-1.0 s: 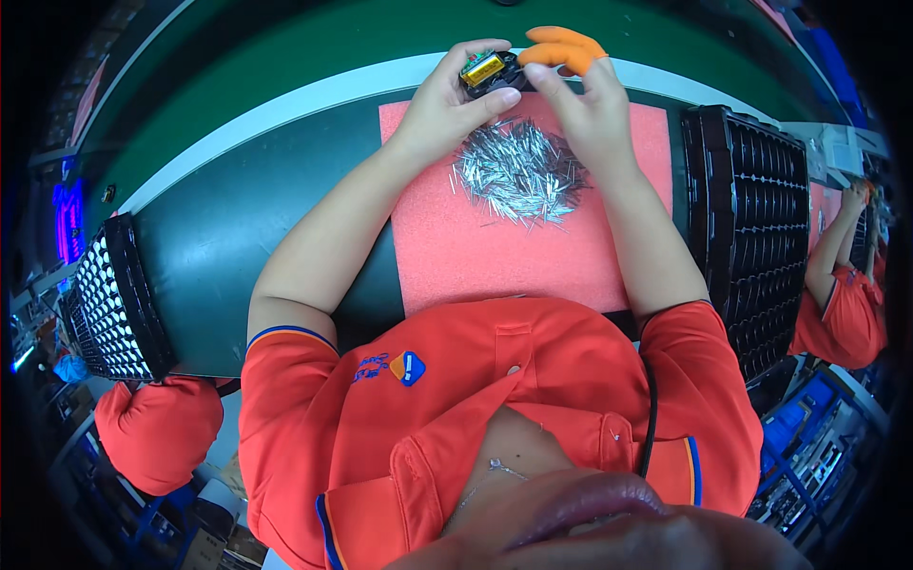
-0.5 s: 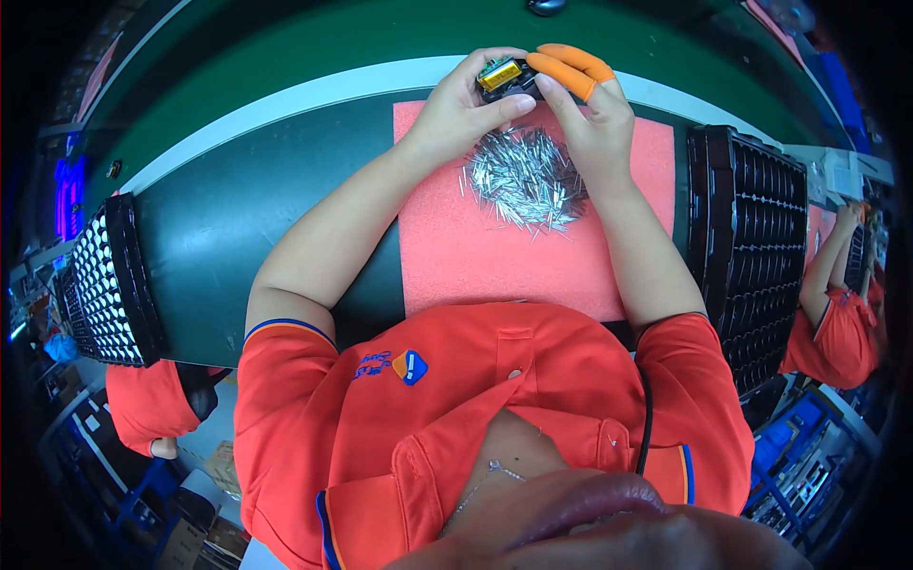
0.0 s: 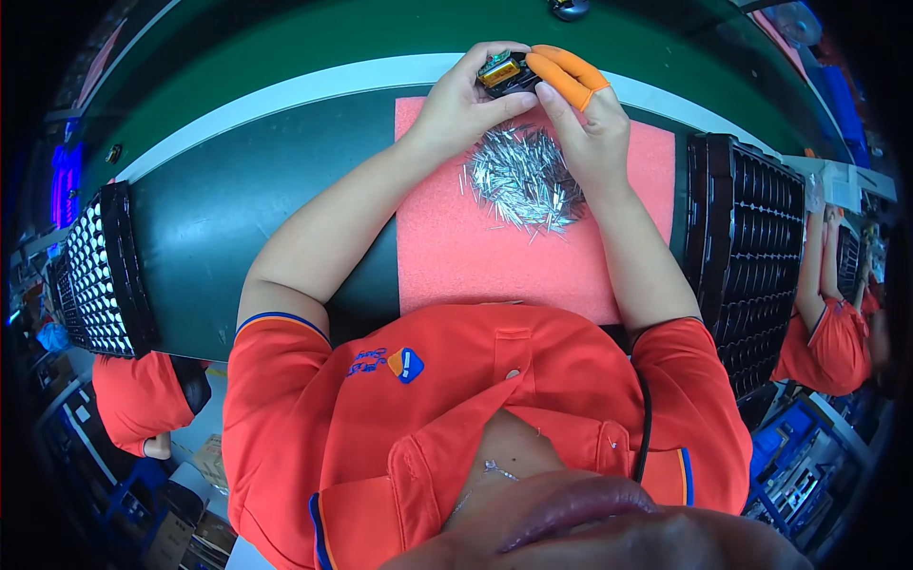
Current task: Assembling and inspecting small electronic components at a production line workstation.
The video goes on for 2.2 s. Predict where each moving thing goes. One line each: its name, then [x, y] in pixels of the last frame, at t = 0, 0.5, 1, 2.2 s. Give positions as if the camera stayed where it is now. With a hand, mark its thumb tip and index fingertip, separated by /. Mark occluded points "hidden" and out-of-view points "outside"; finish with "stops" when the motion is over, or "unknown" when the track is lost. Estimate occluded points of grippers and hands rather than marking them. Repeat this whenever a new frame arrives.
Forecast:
black electronic module with yellow battery: [506, 73] [483, 68] outside outside
left hand: [532, 99]/[524, 50] [514, 87]/[496, 48] outside [477, 31]/outside
right hand: [537, 91]/[535, 65] [513, 94]/[515, 59] [727, 130]/[732, 113] [710, 176]/[722, 172]

